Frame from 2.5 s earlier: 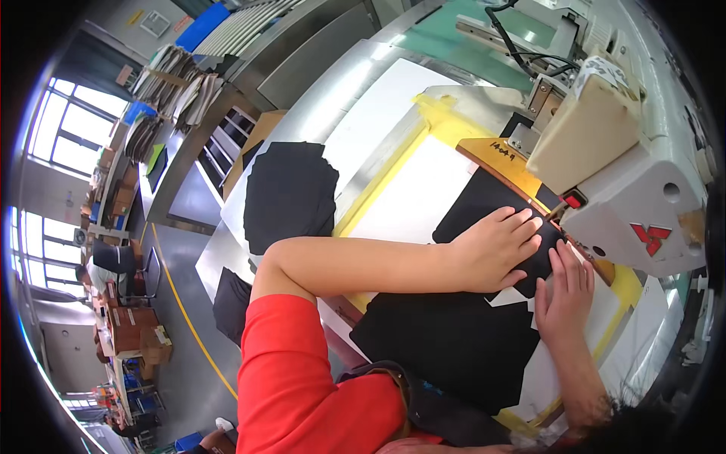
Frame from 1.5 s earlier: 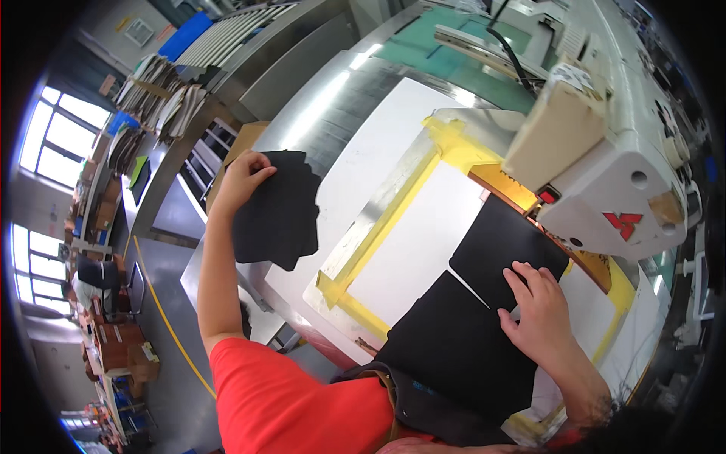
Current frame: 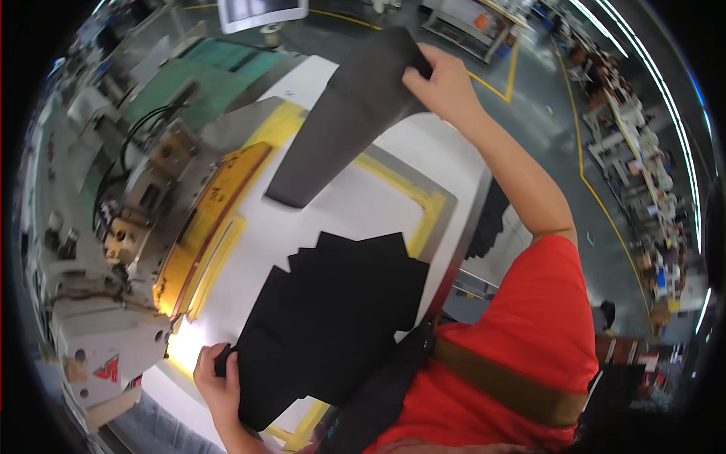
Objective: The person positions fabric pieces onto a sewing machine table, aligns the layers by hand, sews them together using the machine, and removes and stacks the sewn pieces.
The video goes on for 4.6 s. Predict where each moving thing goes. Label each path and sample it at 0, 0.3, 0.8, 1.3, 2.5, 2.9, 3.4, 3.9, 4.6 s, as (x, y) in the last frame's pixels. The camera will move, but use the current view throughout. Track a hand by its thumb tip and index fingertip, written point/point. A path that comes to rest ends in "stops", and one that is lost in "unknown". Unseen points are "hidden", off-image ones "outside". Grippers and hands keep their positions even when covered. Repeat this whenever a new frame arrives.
black sewn fabric panel: (349, 111) (535, 116) (491, 215) hidden hidden hidden hidden hidden hidden
black fabric piece: (267, 372) (267, 372) (265, 381) (247, 394) (229, 262) (229, 266) (232, 264) (231, 268) (228, 270)
left hand: (230, 354)/(223, 348) (229, 355)/(222, 349) (226, 360)/(221, 356) (207, 362)/(208, 357) (263, 308)/(225, 281) (261, 321)/(223, 294) (267, 317)/(228, 295) (266, 323)/(226, 299) (275, 327)/(245, 304)
right hand: (407, 69)/(408, 63) (553, 99)/(554, 89) (507, 150)/(504, 151) (264, 361)/(246, 375) (277, 282)/(243, 254) (275, 281)/(244, 250) (278, 276)/(247, 249) (275, 282)/(247, 253) (335, 299)/(322, 293)

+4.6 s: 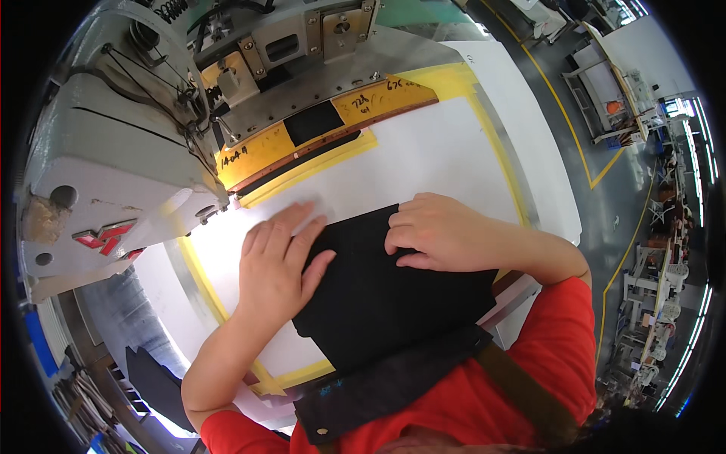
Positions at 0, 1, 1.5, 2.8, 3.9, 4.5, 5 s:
black notched fabric panel: (369, 267) (348, 230) (332, 216) (322, 211) (331, 211) (320, 212) (319, 212)
left hand: (325, 255)/(313, 214) (332, 285)/(312, 278) (306, 241)/(279, 202) (309, 237)/(277, 193) (305, 237)/(278, 191) (317, 242)/(285, 193) (317, 239)/(284, 192)
right hand: (405, 262)/(397, 248) (316, 189)/(306, 186) (277, 173)/(277, 167) (317, 209)/(296, 181) (366, 203)/(352, 157) (331, 218)/(308, 174) (335, 214)/(310, 171)

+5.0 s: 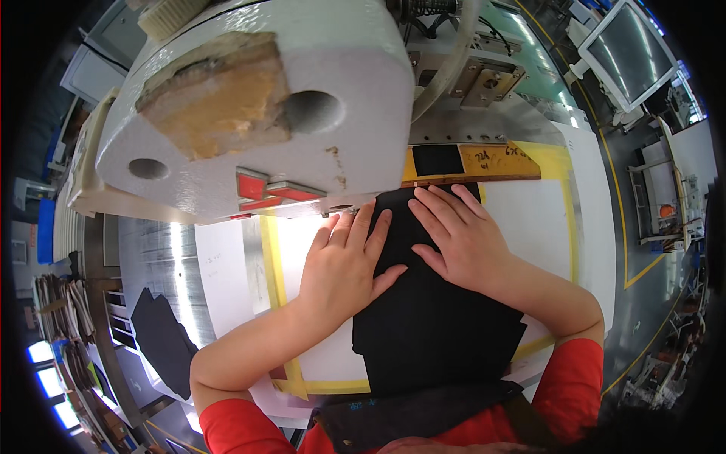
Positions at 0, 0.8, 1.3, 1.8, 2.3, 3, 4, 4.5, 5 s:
black notched fabric panel: (408, 241) (406, 242) (403, 244) (412, 248) (432, 243) (427, 247) (412, 266) (392, 263) (456, 212)
black fabric piece: hidden hidden hidden hidden hidden hidden (195, 396) (193, 364) (195, 335)
left hand: (398, 265)/(384, 211) (393, 267)/(382, 212) (382, 268)/(374, 211) (379, 265)/(365, 216) (410, 265)/(402, 215) (439, 264)/(440, 209) (443, 277)/(430, 225) (162, 321)/(147, 312) (158, 304)/(150, 291)
right hand: (420, 247)/(415, 200) (419, 248)/(412, 200) (414, 251)/(408, 203) (434, 251)/(431, 207) (460, 255)/(456, 210) (466, 253)/(462, 209) (477, 278)/(467, 242) (426, 264)/(395, 249) (456, 245)/(447, 215)

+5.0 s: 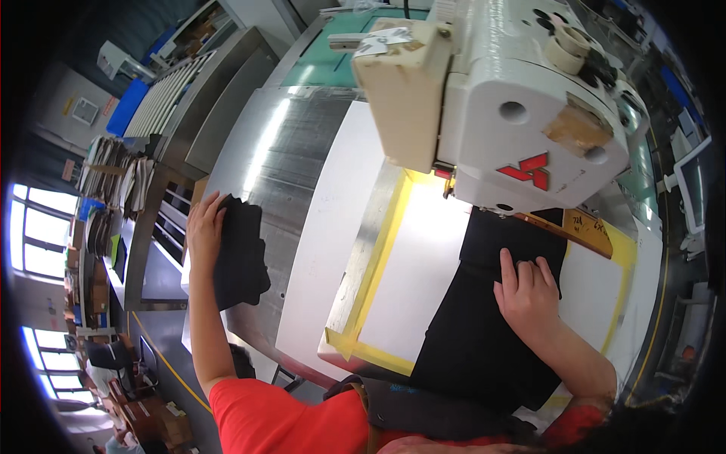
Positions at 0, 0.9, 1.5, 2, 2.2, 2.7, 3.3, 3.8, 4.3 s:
black notched fabric panel: (510, 247) (667, 361) (552, 426) hidden hidden hidden hidden hidden hidden
black fabric piece: (238, 250) (429, 267) (429, 286) (426, 264) (412, 236) (514, 225) stops
left hand: (220, 210)/(219, 196) (417, 224)/(416, 219) (424, 228)/(423, 223) (417, 221)/(408, 214) (388, 185)/(375, 176) (472, 283)/(493, 248) (480, 273)/(497, 228) (470, 274)/(488, 232) (473, 274)/(489, 233)

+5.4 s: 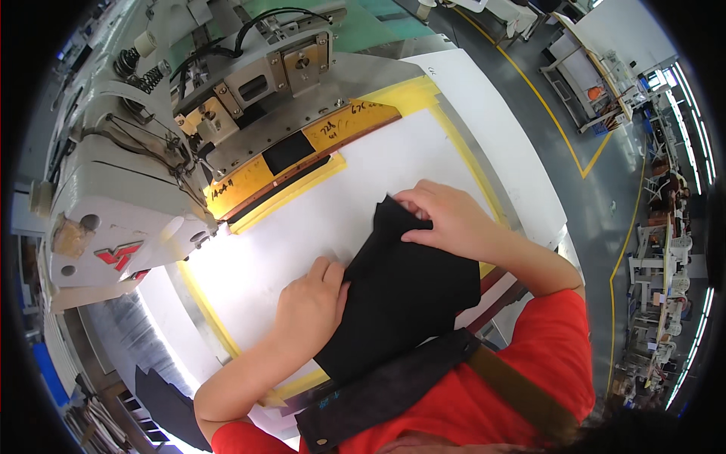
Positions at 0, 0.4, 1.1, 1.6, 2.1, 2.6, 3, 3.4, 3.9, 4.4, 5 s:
black notched fabric panel: (397, 267) (369, 308) (347, 255) (344, 259) (344, 259) (353, 265) (313, 243) (310, 235) (308, 233) (308, 230) (303, 234)
left hand: (342, 291)/(333, 272) (302, 341)/(277, 307) (284, 260)/(268, 233) (280, 264)/(259, 228) (279, 267)/(259, 230) (294, 265)/(269, 233) (279, 257)/(262, 265) (296, 262)/(269, 228) (294, 260)/(262, 222) stops
right hand: (410, 230)/(400, 196) (356, 288)/(342, 280) (330, 211)/(325, 200) (323, 217)/(324, 204) (325, 216)/(324, 204) (335, 224)/(327, 214) (292, 208)/(297, 200) (267, 197)/(286, 188) (276, 197)/(292, 183) (319, 167)/(339, 155) (331, 221)/(308, 191)

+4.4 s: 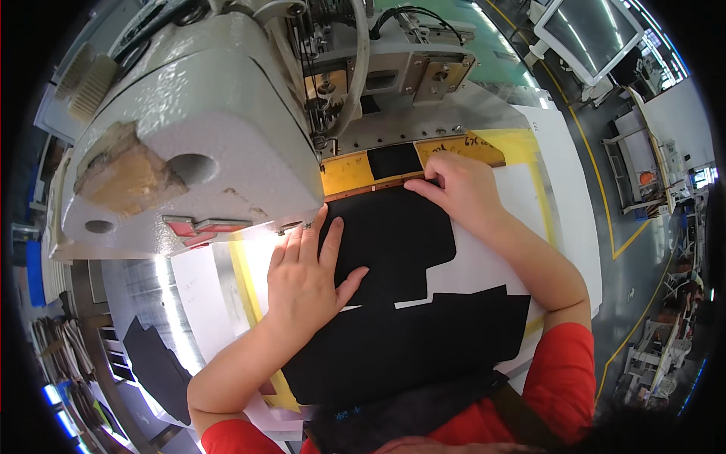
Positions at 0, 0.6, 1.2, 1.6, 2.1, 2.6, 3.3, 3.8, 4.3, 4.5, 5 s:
black notched fabric panel: (380, 244) (373, 245) (368, 243) (368, 244) (375, 250) (374, 248) (375, 245) (367, 251) (362, 256) (360, 255) (372, 251)
left hand: (357, 269)/(336, 219) (355, 269)/(341, 221) (354, 269)/(339, 220) (352, 271)/(336, 222) (361, 268)/(344, 222) (362, 268)/(342, 220) (358, 268)/(345, 219) (346, 269)/(335, 220) (342, 266)/(327, 223) (343, 265)/(328, 225) (365, 263)/(348, 224)
right hand: (413, 185)/(436, 180) (407, 243)/(396, 205) (402, 257)/(395, 210) (410, 253)/(403, 208) (395, 256)/(386, 208) (394, 256)/(383, 209) (398, 255)/(383, 208) (393, 256)/(378, 211) (393, 257)/(379, 212) (399, 254)/(387, 212) (429, 249)/(422, 208)

